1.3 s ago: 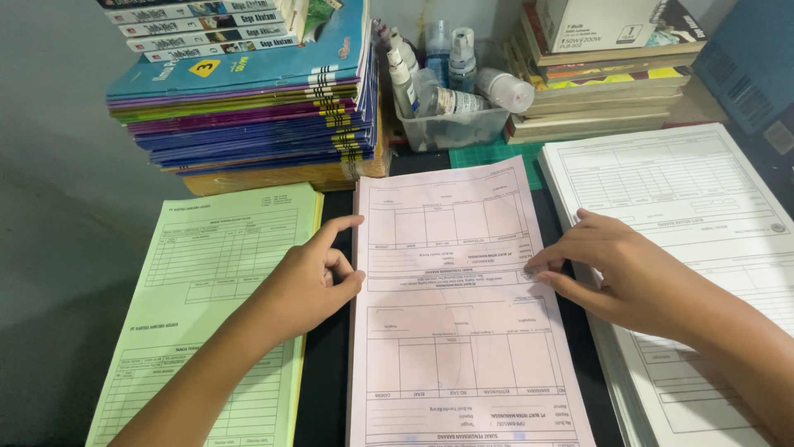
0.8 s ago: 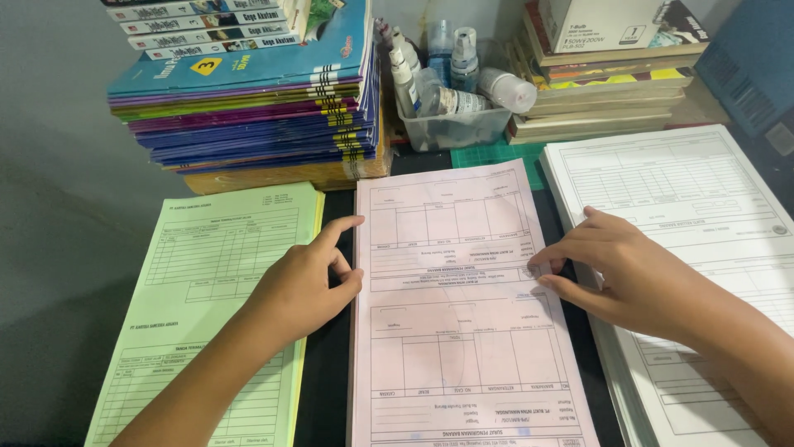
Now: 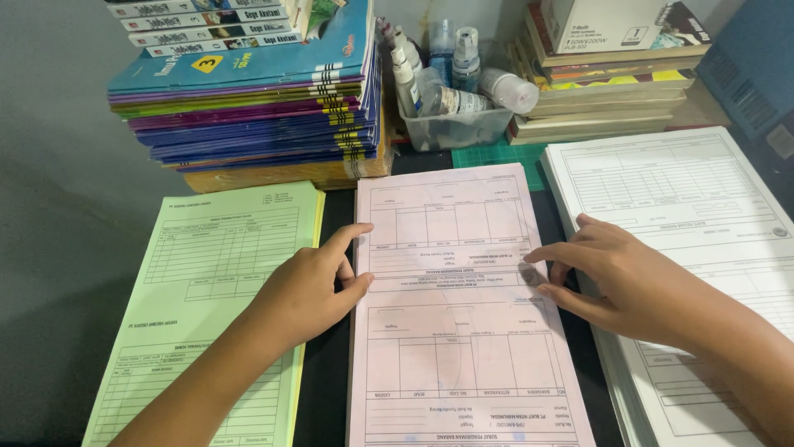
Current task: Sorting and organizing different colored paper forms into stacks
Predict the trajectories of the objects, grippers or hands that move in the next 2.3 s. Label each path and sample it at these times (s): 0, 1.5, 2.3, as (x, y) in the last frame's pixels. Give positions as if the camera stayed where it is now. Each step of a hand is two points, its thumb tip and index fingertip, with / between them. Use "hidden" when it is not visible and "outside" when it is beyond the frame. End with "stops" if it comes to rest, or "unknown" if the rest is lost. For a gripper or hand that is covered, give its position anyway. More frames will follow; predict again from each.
left hand: (367, 280)/(371, 230) (353, 273)/(355, 230) (349, 275)/(354, 232)

